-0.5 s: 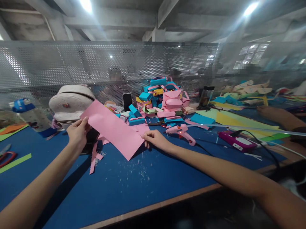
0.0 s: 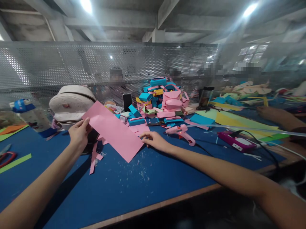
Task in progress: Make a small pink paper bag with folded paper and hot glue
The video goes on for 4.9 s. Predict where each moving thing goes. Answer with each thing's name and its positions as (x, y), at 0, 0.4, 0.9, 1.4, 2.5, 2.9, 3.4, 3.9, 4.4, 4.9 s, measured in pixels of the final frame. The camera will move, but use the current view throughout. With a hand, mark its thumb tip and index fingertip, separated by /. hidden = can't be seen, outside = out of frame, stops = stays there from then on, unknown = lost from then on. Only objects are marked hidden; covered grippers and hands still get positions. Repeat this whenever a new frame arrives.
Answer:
large folded pink paper sheet: (115, 129) (116, 129) (127, 133) (140, 154) (129, 165) (139, 163) (142, 157) (141, 151) (140, 151) (141, 145)
right hand: (142, 141)/(141, 141) (142, 136)/(143, 138) (154, 134)/(147, 129) (164, 170)/(155, 148) (160, 163)/(156, 158) (154, 150)/(160, 155) (152, 137)/(152, 140) (149, 129)/(147, 130) (149, 130)/(145, 129) (155, 151)/(154, 150)

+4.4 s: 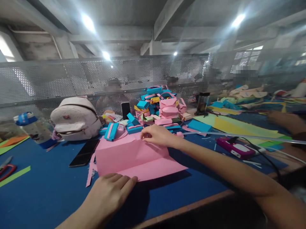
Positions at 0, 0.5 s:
large folded pink paper sheet: (136, 162) (137, 155)
left hand: (126, 182)/(137, 179) (122, 165)/(135, 158)
right hand: (145, 139)/(141, 139) (150, 161)/(150, 160)

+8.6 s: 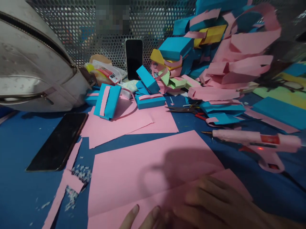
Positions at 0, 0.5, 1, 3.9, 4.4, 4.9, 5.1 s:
large folded pink paper sheet: hidden (157, 188) (155, 193) (173, 209) (159, 189) (161, 193) (166, 196)

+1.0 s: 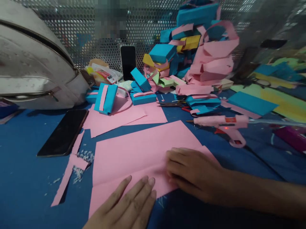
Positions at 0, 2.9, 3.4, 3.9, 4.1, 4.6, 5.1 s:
large folded pink paper sheet: (146, 167) (157, 170) (147, 162) (148, 161) (151, 159) hidden hidden
right hand: (171, 177)/(174, 180) (216, 200)/(191, 186) (205, 176)/(192, 166) (205, 181)/(191, 164) (208, 182)/(192, 173) unknown

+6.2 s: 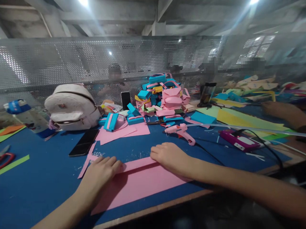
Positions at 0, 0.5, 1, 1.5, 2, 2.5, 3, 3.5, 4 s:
large folded pink paper sheet: (139, 180) (140, 176) (140, 179) (140, 180) (141, 180) (144, 176) (142, 178) (139, 179) (138, 176)
left hand: (115, 169)/(120, 170) (134, 196)/(134, 171) (107, 201)/(110, 184) (82, 211)/(96, 195) (92, 166)/(107, 151) (141, 210)/(138, 177) (103, 191)/(107, 178) (127, 159)/(134, 157) (126, 151)/(125, 153)
right hand: (161, 158)/(156, 161) (144, 200)/(135, 168) (178, 189)/(165, 161) (185, 190)/(176, 160) (185, 189)/(176, 160) (185, 188)/(177, 160) (182, 179)/(179, 156) (164, 204)/(150, 183) (164, 190)/(156, 188)

